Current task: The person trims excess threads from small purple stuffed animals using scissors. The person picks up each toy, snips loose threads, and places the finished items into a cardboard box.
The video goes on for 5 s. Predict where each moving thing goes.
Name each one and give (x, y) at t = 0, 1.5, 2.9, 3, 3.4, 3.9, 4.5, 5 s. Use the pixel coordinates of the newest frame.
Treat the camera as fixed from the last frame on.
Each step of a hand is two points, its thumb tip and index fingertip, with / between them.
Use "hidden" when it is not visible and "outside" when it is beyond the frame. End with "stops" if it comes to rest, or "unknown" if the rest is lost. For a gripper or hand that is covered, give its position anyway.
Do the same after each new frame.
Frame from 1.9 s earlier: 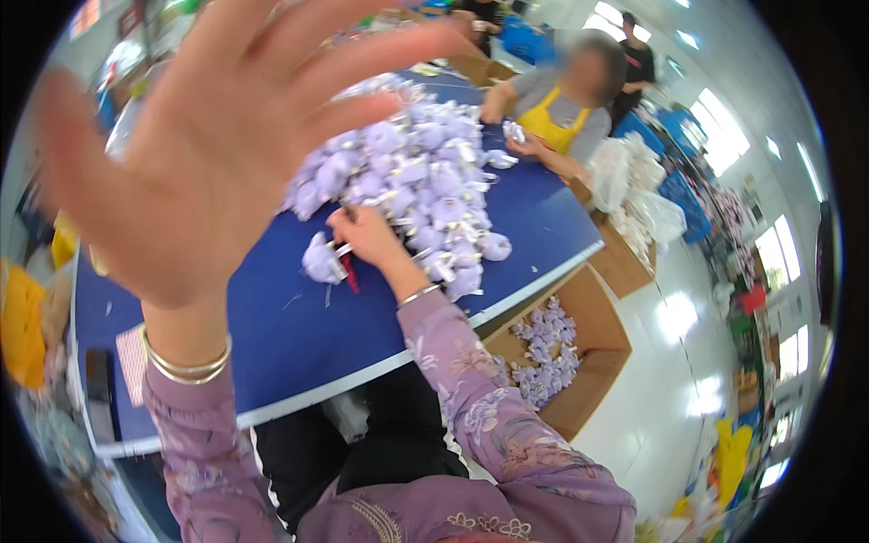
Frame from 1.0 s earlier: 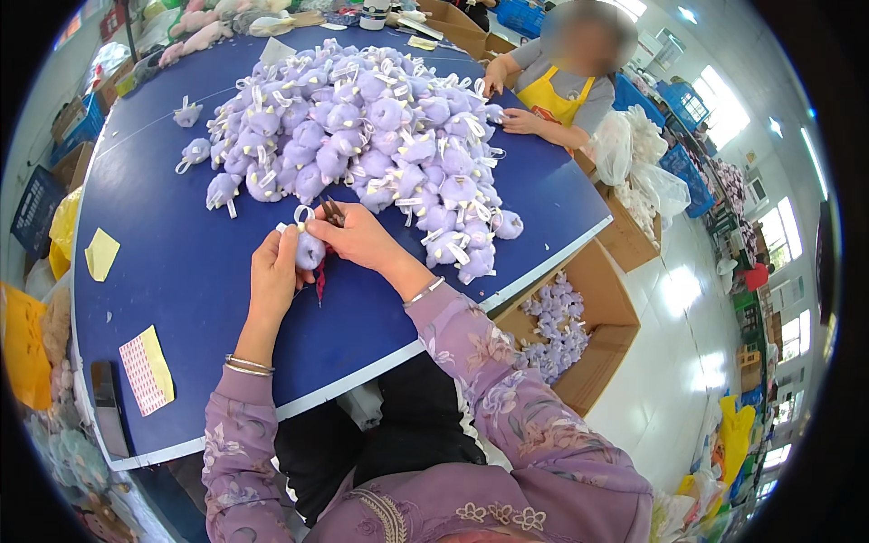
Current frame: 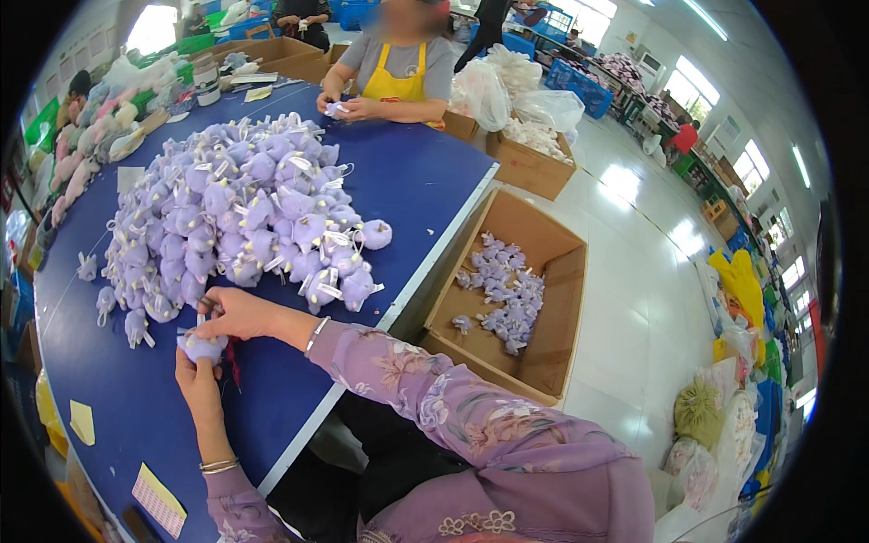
thread snips with pink cord: (210, 307) (224, 287) (238, 277) (239, 277) (229, 283) (227, 287) (225, 302) (230, 298)
small purple stuffed animal: (202, 346) (217, 329) hidden hidden hidden hidden hidden hidden
small purple stuffed animal: hidden hidden (252, 276) (242, 296) (219, 322) (220, 328) (218, 332) (242, 340)
left hand: (202, 351)/(197, 329) (183, 342)/(206, 319) (193, 335)/(201, 319) (195, 335)/(197, 319) (217, 343)/(197, 310) (232, 349)/(206, 316) (188, 335)/(194, 330) (207, 335)/(211, 331)
right hand: (202, 333)/(211, 325) (210, 306)/(219, 314) (246, 288)/(240, 265) (234, 303)/(230, 290) (223, 307)/(200, 307) (216, 295)/(206, 310) (214, 321)/(212, 312) (243, 337)/(236, 307)

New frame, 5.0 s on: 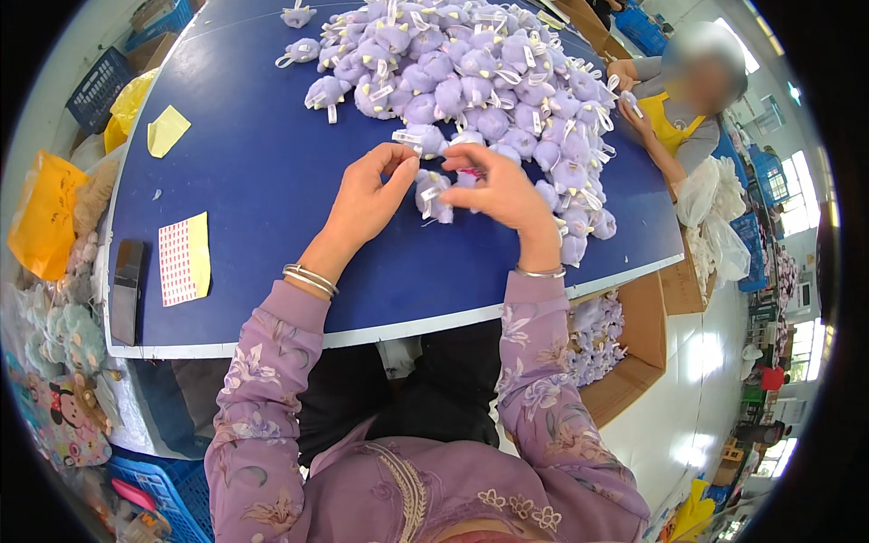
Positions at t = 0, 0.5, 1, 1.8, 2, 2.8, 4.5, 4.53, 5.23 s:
thread snips with pink cord: (462, 154) (467, 154) hidden hidden hidden hidden (466, 239) (471, 241) (498, 235)
small purple stuffed animal: (434, 195) (443, 178) (371, 138) (650, 384) hidden hidden hidden hidden hidden
small purple stuffed animal: (573, 250) (573, 250) (573, 250) (573, 250) (573, 250) (573, 250) (425, 211) (427, 209) (463, 224)
open cardboard box: (607, 339) (607, 339) (607, 339) (607, 339) (607, 339) (600, 360) stops
left hand: (413, 163)/(412, 161) (426, 185)/(435, 163) (363, 132)/(372, 131) (639, 255)/(641, 218) (584, 234)/(589, 216) (536, 216)/(543, 210) (422, 210)/(431, 193) (422, 212)/(431, 193) (424, 216)/(444, 192)
right hand: (445, 195)/(451, 165) (447, 165)/(445, 176) (419, 325)/(427, 318) (489, 378)/(481, 382) (528, 369)/(532, 369) (537, 388)/(537, 384) (444, 241)/(439, 207) (447, 239)/(444, 202) (492, 233)/(476, 220)

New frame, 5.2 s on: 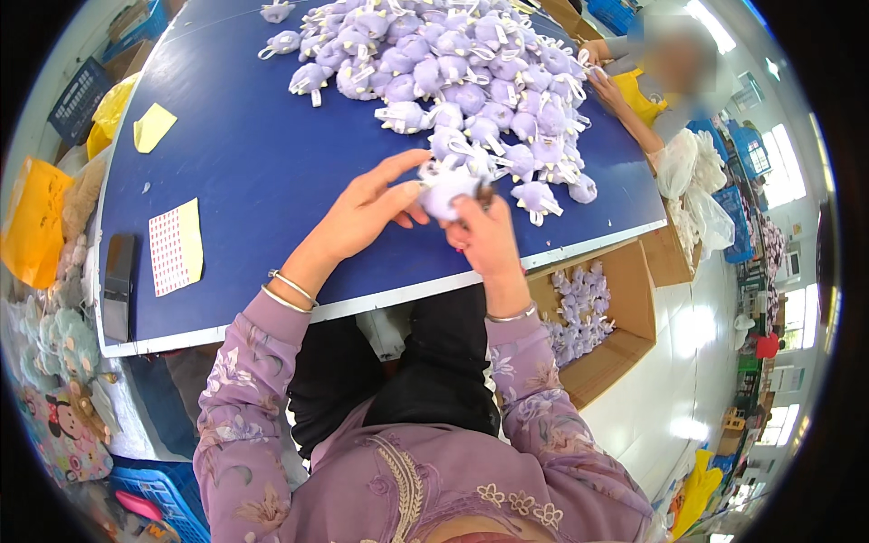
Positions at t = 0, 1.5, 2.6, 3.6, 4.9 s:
thread snips with pink cord: (483, 198) (474, 188) (490, 188) (488, 206) (500, 193)
small purple stuffed animal: hidden (436, 205) (455, 202) (435, 197) (427, 195)
left hand: (411, 181)/(428, 161) (424, 183)/(443, 174) (451, 225)/(453, 171) (443, 205)/(447, 182) (432, 206)/(437, 175)
right hand: (478, 196)/(461, 186) (460, 182)/(445, 196) (479, 182)/(464, 199) (460, 199)/(462, 190) (455, 198)/(458, 199)

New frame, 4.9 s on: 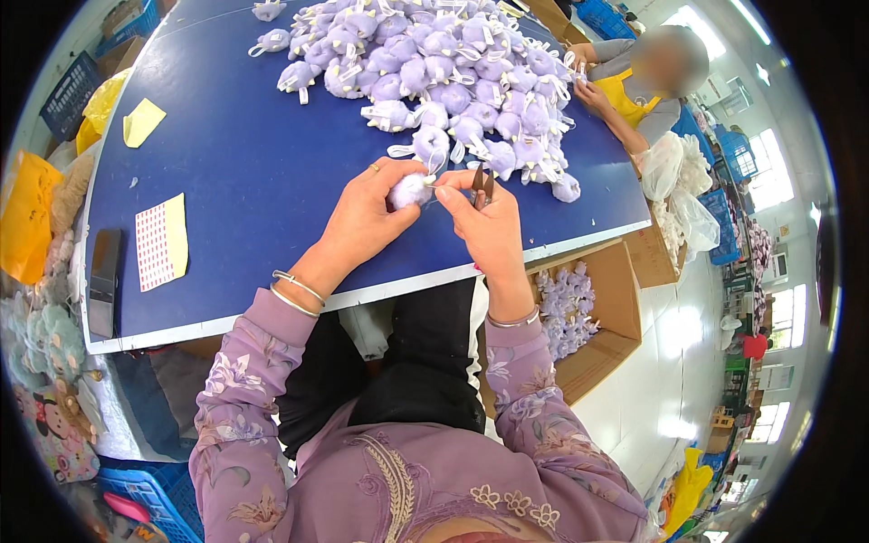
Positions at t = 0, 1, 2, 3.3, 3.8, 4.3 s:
thread snips with pink cord: (482, 189) (463, 212) (439, 193) (433, 193) (468, 202) (581, 180)
small purple stuffed animal: (410, 191) (408, 199) (414, 201) (414, 204) (413, 189) (412, 171)
left hand: (415, 202)/(420, 172) (426, 189)/(426, 189) (411, 168)/(428, 177) (413, 171)/(428, 182) (399, 159)/(421, 171) (409, 177)/(415, 148)
right hand: (438, 194)/(441, 195) (439, 226)/(437, 229) (438, 202)/(455, 199) (443, 196)/(450, 193) (430, 203)/(446, 193) (561, 168)/(553, 182)

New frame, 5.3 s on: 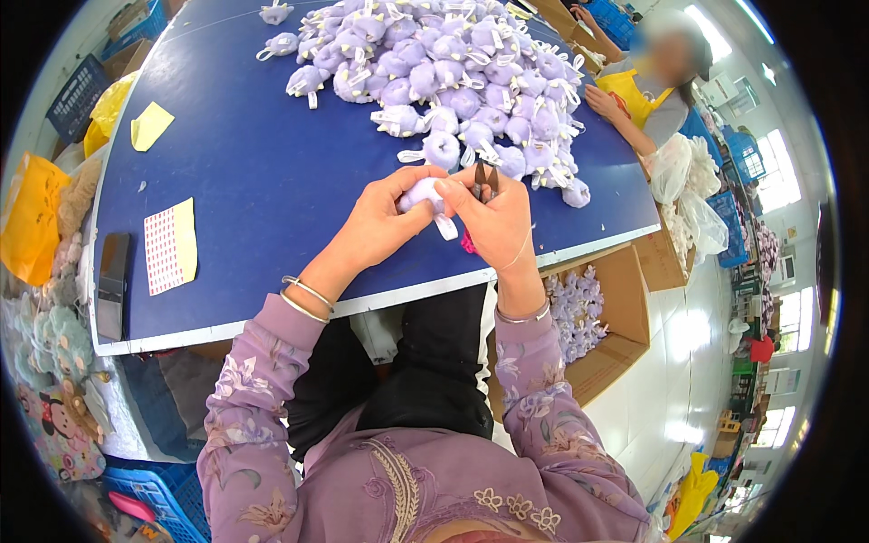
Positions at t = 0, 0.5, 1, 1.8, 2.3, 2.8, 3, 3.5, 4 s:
thread snips with pink cord: (485, 183) (483, 204) (470, 204) (455, 198) (447, 207) (436, 198) (432, 198) (503, 160) (439, 156)
small purple stuffed animal: (425, 198) (418, 183) (417, 177) (414, 178) (415, 185) (414, 184) (414, 184) (422, 183) (412, 169)
left hand: (427, 208)/(438, 177) (425, 194)/(427, 166) (419, 182)/(422, 157) (412, 170)/(419, 160) (410, 167)/(416, 170) (411, 167)/(417, 170) (410, 167)/(415, 170) (410, 179)/(420, 161) (407, 181)/(407, 148)
right hand: (444, 185)/(444, 191) (443, 207)/(448, 201) (433, 205)/(439, 205) (426, 195)/(432, 194) (443, 218)/(467, 221) (433, 207)/(456, 214) (432, 205)/(454, 209) (506, 141)/(476, 154) (420, 174)/(416, 157)

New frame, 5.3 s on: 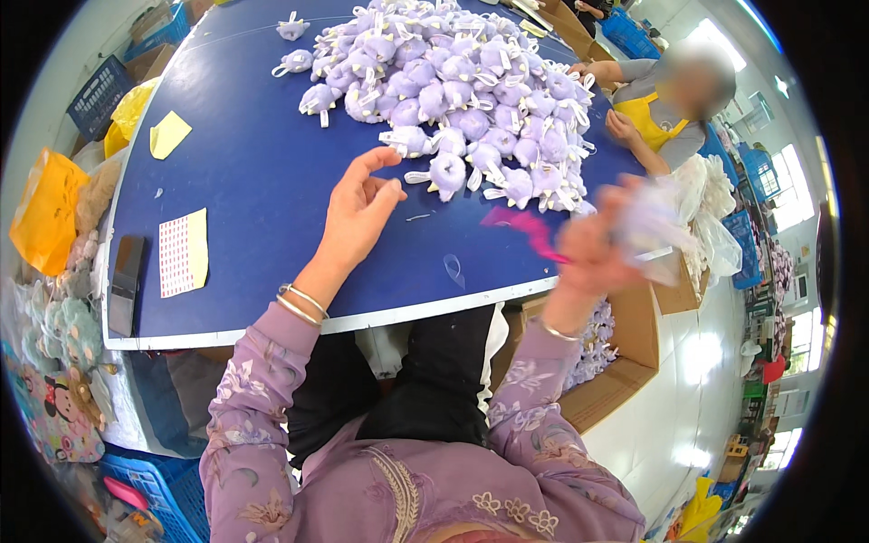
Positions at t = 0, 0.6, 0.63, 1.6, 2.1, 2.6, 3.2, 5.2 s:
thread snips with pink cord: hidden (447, 155) (450, 152) (432, 162) (443, 166) (438, 186) (485, 147) (436, 146)
small purple stuffed animal: (447, 172) (435, 181) (439, 183) (401, 172) (398, 167) (396, 159) (434, 158) hidden
small purple stuffed animal: (407, 141) (407, 141) (407, 141) (407, 141) (407, 141) (407, 141) (407, 141) (392, 170)
left hand: (397, 186)/(397, 156) (416, 201)/(420, 158) (417, 206)/(423, 159) (391, 159)/(393, 161) (400, 169)/(402, 150) (386, 165)/(394, 139) (397, 162)/(406, 149) (396, 179)/(398, 150)
right hand: (615, 222)/(599, 179) (428, 169)/(429, 159) (430, 163)/(426, 157) (419, 174)/(414, 161) (417, 175)/(419, 172) (411, 195)/(417, 189) (482, 150)/(470, 146) (403, 162)/(402, 152)

